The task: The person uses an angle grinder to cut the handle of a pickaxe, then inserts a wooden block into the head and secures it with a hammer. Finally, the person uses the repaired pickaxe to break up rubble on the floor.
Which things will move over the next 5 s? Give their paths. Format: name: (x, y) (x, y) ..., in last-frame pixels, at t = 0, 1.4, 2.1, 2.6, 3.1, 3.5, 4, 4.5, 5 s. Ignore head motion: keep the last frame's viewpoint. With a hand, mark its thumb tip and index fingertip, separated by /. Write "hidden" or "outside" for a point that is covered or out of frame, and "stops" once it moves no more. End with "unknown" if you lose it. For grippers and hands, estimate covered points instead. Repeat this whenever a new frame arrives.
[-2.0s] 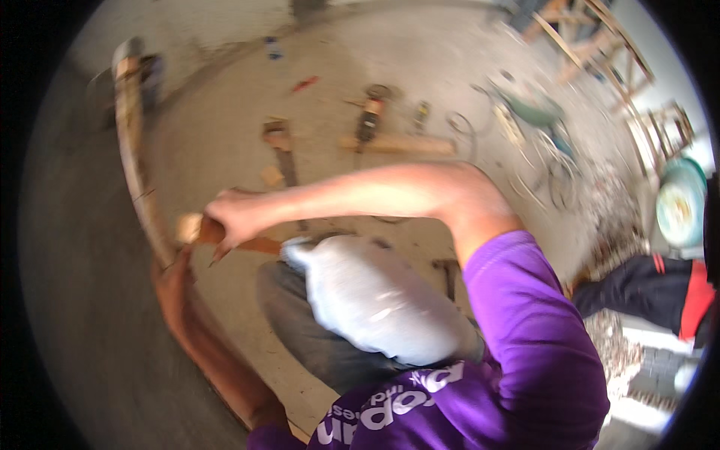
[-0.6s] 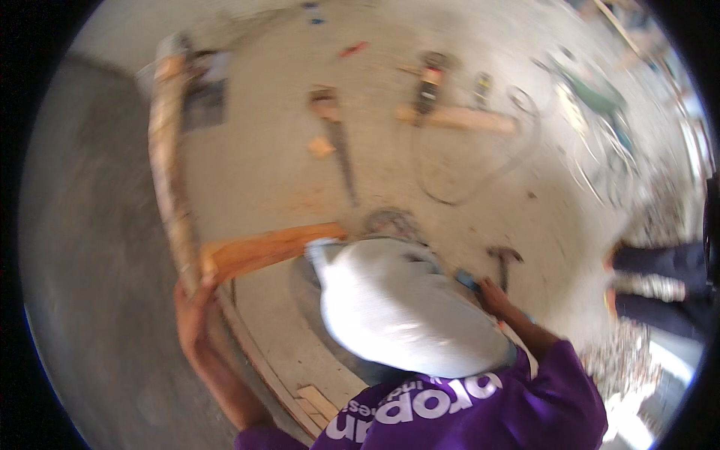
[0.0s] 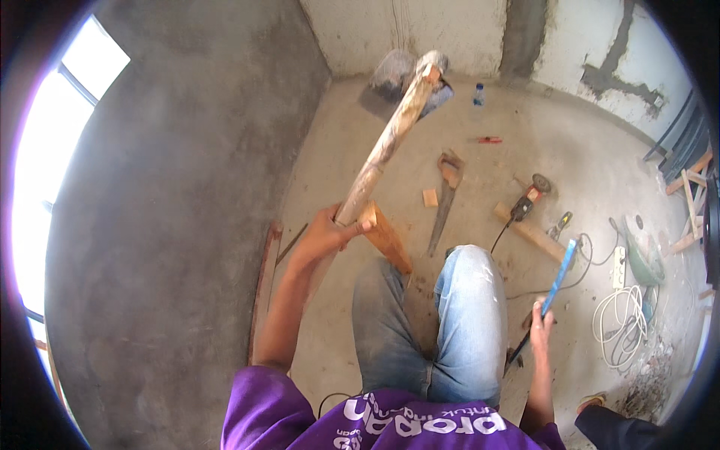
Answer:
hoe with wooden handle: (377, 163) (363, 176) (302, 120) (329, 116) (461, 28) outside outside (293, 42) (430, 163)
blue notched metal bar: (546, 304) (400, 223) (419, 248) (430, 253) (420, 261) stops
left hand: (376, 226)/(359, 212) (379, 226)/(374, 233) (329, 194)/(326, 195) (368, 159)/(363, 158) (437, 151)/(428, 148) (438, 138)/(428, 137) (408, 132)/(401, 130) (277, 169)/(321, 173) (379, 229)/(362, 205)
right hand: (539, 299)/(540, 302) (396, 236)/(400, 202) (375, 234)/(389, 197) (405, 215)/(418, 187) (632, 411)/(632, 415) unknown

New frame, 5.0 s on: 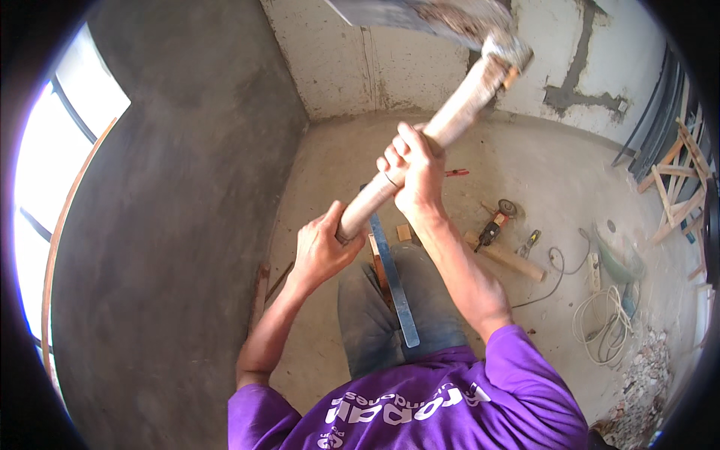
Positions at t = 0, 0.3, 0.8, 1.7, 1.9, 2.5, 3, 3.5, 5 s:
hoe with wooden handle: (396, 178) (410, 195) (405, 197) (402, 196) (397, 197) (417, 195) (400, 196) (410, 201) (407, 202)
claw hammer with orange grip: (555, 388) (555, 388) (555, 388) (555, 388) (555, 388) (555, 388) (481, 364) (483, 377) (441, 175)
left hand: (359, 233)/(344, 215) (361, 256)/(367, 246) (349, 240)/(357, 221) (348, 223)/(357, 203) (344, 224)/(353, 205) (348, 236)/(354, 223) (354, 227)/(343, 227) (368, 230)/(359, 227) (370, 232)/(361, 221)
right hand: (402, 126)/(411, 133) (432, 154)/(435, 165) (422, 175)/(421, 181) (425, 182)/(421, 182) (420, 184)/(416, 184) (410, 188)/(401, 189) (478, 352)/(494, 355) (475, 380)/(484, 378) (433, 184)/(426, 152)

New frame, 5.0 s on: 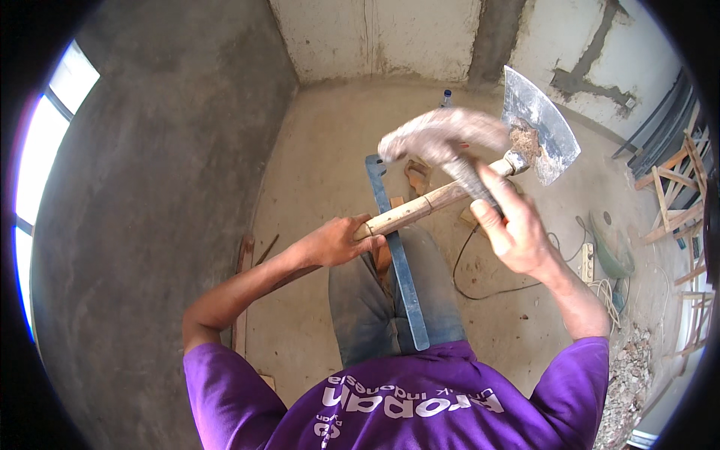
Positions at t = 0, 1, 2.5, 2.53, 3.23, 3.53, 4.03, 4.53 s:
hoe with wooden handle: (425, 205) (427, 207) (421, 207) (420, 207) (425, 207) (424, 209) (407, 202) (390, 195)
blue notched metal bar: (397, 253) (397, 253) (397, 253) (397, 253) (397, 259) (401, 266) (388, 275) (394, 270)
claw hammer with orange grip: (472, 182) (499, 147) (609, 147) (611, 161) (402, 255) (456, 302) (450, 336) (470, 300)
left hand: (385, 242)/(369, 221) (384, 244)/(367, 229) (376, 244)/(365, 231) (376, 244)/(364, 231) (373, 247)/(367, 227) (373, 255)/(367, 245) (354, 234)/(360, 261) (343, 230)/(349, 255)
right hand: (475, 206)/(469, 164) (500, 182)/(491, 137) (587, 153)/(548, 173) (616, 149)/(565, 166) (395, 311)/(405, 288) (408, 313)/(409, 286) (400, 312)/(398, 276) (408, 303)/(414, 300)

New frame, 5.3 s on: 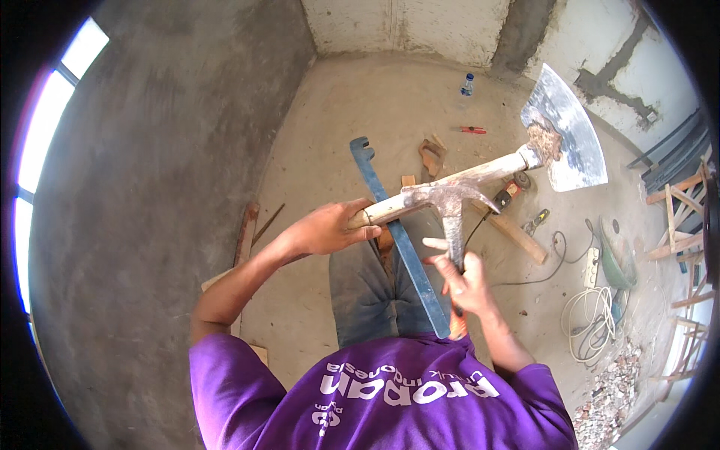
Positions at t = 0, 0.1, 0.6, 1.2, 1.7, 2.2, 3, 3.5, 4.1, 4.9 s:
blue notched metal bar: (402, 240) (402, 240) (402, 240) (402, 240) (402, 240) (402, 240) (402, 240) (402, 240) (402, 240) (420, 255)
claw hammer with orange grip: (454, 247) (471, 227) (502, 174) (633, 157) (617, 128) (632, 129) (514, 166) (510, 175) (485, 304) (450, 284)
left hand: (379, 233)/(370, 208) (381, 232)/(373, 209) (387, 233)/(376, 211) (387, 228)/(377, 205) (385, 228)/(376, 203) (387, 227)/(377, 204) (390, 225)/(380, 203) (387, 223)/(376, 202) (382, 229)/(395, 201) (371, 207)/(381, 195)
right hand: (438, 259)/(432, 245) (457, 243)/(460, 236) (501, 197)/(503, 197) (678, 148)/(625, 121) (611, 151)/(564, 151) (634, 143)/(583, 155) (510, 195)/(518, 200) (507, 204)/(508, 216) (478, 298)/(480, 304) (426, 308)/(424, 292)

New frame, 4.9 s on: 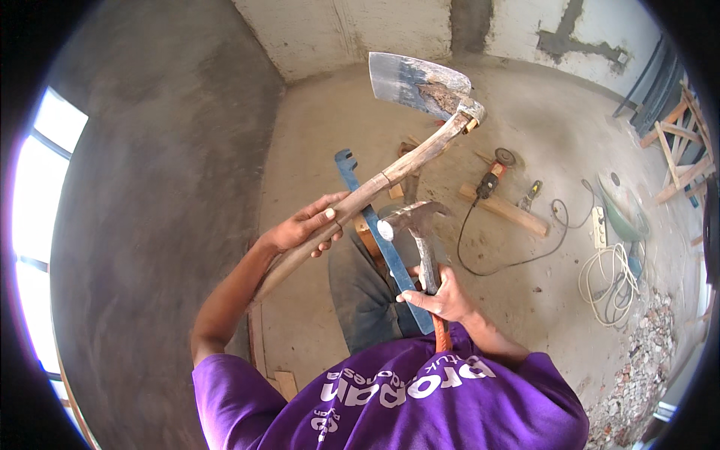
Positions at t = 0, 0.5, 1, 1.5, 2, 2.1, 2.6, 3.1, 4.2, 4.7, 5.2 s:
hoe with wooden handle: (389, 178) (389, 182) (380, 183) (387, 182) (393, 182) (392, 184) (394, 183) (393, 183) (331, 219) (327, 207) (297, 181)
blue notched metal bar: (385, 244) (380, 247) (371, 241) (377, 232) stops
claw hammer with orange grip: (428, 268) (411, 269) (411, 265) (419, 249) (382, 172) (382, 170) (367, 163) (359, 131) (463, 281) (491, 320) (462, 267)
left hand: (334, 210)/(348, 199) (347, 227)/(351, 197) (337, 228)/(334, 202) (341, 227)/(336, 210) (346, 226)/(334, 213) (348, 230)/(337, 217) (348, 228)/(338, 214) (347, 227)/(337, 211) (304, 245)/(294, 201) (307, 200)/(305, 208) (278, 177)/(265, 189)
right hand: (406, 295)/(405, 281) (396, 295)/(389, 278) (396, 294)/(405, 283) (414, 260)/(412, 257) (402, 190)/(415, 183) (405, 185)/(417, 178) (389, 175)/(415, 173) (387, 148)/(410, 151) (459, 285)/(469, 294) (481, 315)/(487, 320) (448, 264)/(452, 264)

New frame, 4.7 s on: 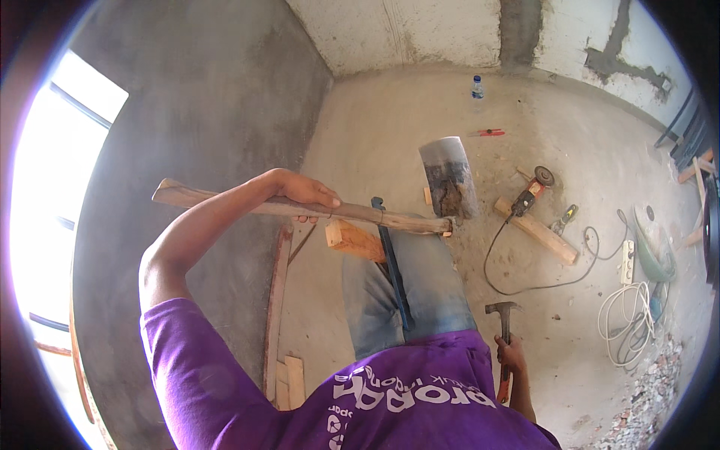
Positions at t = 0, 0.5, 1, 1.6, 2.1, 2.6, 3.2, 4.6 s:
hoe with wooden handle: (360, 213) (332, 181) (294, 188) (307, 205) (308, 201) (310, 188) (292, 223) (286, 242)
blue notched metal bar: (391, 262) (391, 262) (396, 259) (405, 271) (451, 214) (487, 207) (472, 219) (472, 219)
claw hammer with orange grip: (505, 343) (484, 287) (394, 237) (393, 215) (461, 177) (481, 179) (472, 200) (472, 200)
left hand: (340, 204)/(338, 210) (314, 175)/(299, 186) (290, 188)/(287, 182) (299, 197)/(302, 189) (306, 197)/(307, 195) (306, 206)/(304, 200) (291, 230)/(292, 223) (271, 276)/(270, 277)
right hand: (497, 336)/(501, 342) (473, 281)/(477, 281) (386, 228)/(394, 213) (391, 217)/(399, 206) (451, 162)/(449, 165) (473, 184)/(477, 186) (432, 184)/(437, 177) (379, 273)/(379, 258)

